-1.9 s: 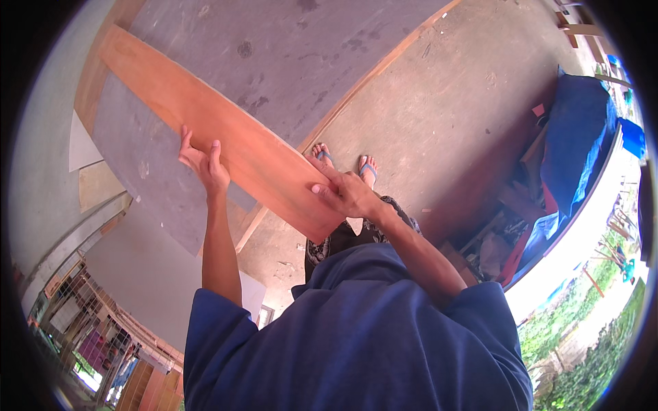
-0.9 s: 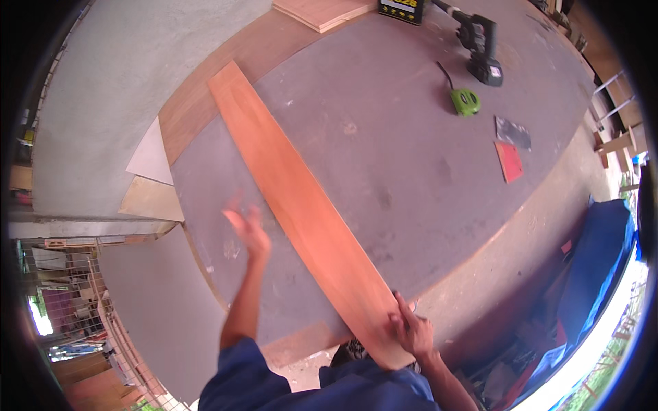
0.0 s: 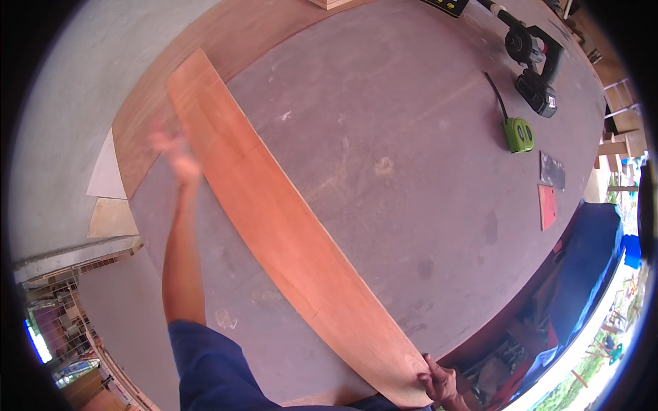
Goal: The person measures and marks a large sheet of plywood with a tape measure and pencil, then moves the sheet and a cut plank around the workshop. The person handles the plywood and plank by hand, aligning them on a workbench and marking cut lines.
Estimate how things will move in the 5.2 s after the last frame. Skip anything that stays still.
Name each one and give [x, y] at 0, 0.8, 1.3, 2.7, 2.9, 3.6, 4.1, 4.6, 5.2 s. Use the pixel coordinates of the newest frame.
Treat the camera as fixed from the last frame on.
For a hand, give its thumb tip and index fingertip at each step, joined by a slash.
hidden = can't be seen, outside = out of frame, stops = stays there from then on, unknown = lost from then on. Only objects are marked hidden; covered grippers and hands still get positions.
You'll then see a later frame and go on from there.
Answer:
long reddish plywood plank: [259, 211] [266, 206] [272, 215] [275, 222] [276, 224] [277, 224] [324, 285] [354, 321] [361, 324]
left hand: [172, 125]/[159, 110] [258, 126]/[212, 110] [257, 129]/[219, 107] [255, 129]/[218, 108] [255, 128]/[217, 108] [254, 127]/[217, 109] [280, 187]/[226, 164] [342, 226]/[275, 202] unknown

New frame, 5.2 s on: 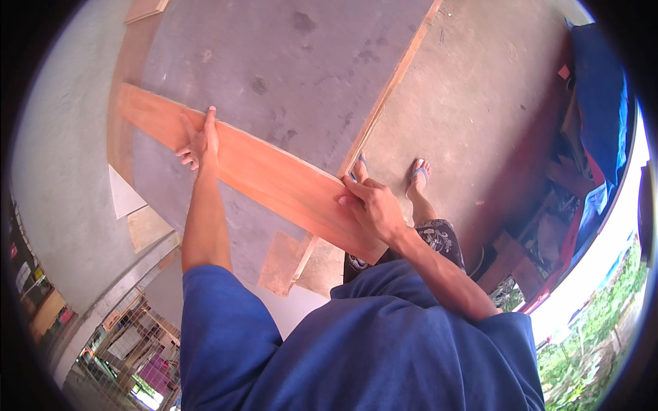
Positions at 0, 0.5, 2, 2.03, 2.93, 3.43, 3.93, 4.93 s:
long reddish plywood plank: [236, 157] [236, 159] [196, 136] [195, 135] [183, 127] stops
right hand: [347, 201]/[345, 179] [345, 202]/[345, 180] [333, 196]/[331, 162] [333, 195]/[330, 161] [333, 202]/[332, 169] stops

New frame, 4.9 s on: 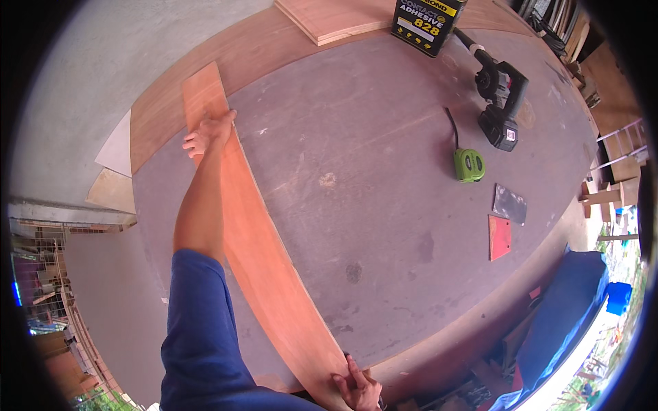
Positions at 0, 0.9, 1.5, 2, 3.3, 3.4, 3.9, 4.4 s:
long reddish plywood plank: [242, 206] [241, 204] [243, 205] [250, 248] hidden hidden hidden hidden
left hand: [234, 113]/[207, 116] [232, 113]/[204, 113] [238, 110]/[208, 106] [214, 267]/[191, 257] outside outside outside outside
right hand: [336, 375]/[352, 356] [335, 375]/[350, 357] [335, 373]/[351, 353] [330, 366]/[348, 336] [282, 405]/[289, 397] outside outside/[233, 410] outside

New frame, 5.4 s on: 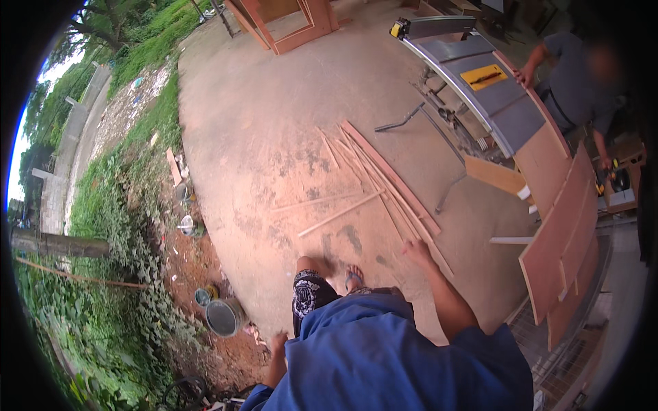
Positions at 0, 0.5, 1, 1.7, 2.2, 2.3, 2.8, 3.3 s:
left hand: [287, 329]/[286, 330] [259, 184]/[260, 178] [276, 22]/[279, 17] [352, 28]/[350, 29] [449, 5]/[451, 4] [449, 12]/[451, 12] [465, 18]/[463, 19] [531, 36]/[531, 37]
right hand: [406, 241]/[404, 254] [343, 119]/[348, 122] [350, 55]/[354, 61] [417, 19]/[419, 24] [457, 42]/[454, 44] [462, 39]/[458, 40] [495, 42]/[493, 43] [536, 60]/[537, 62]

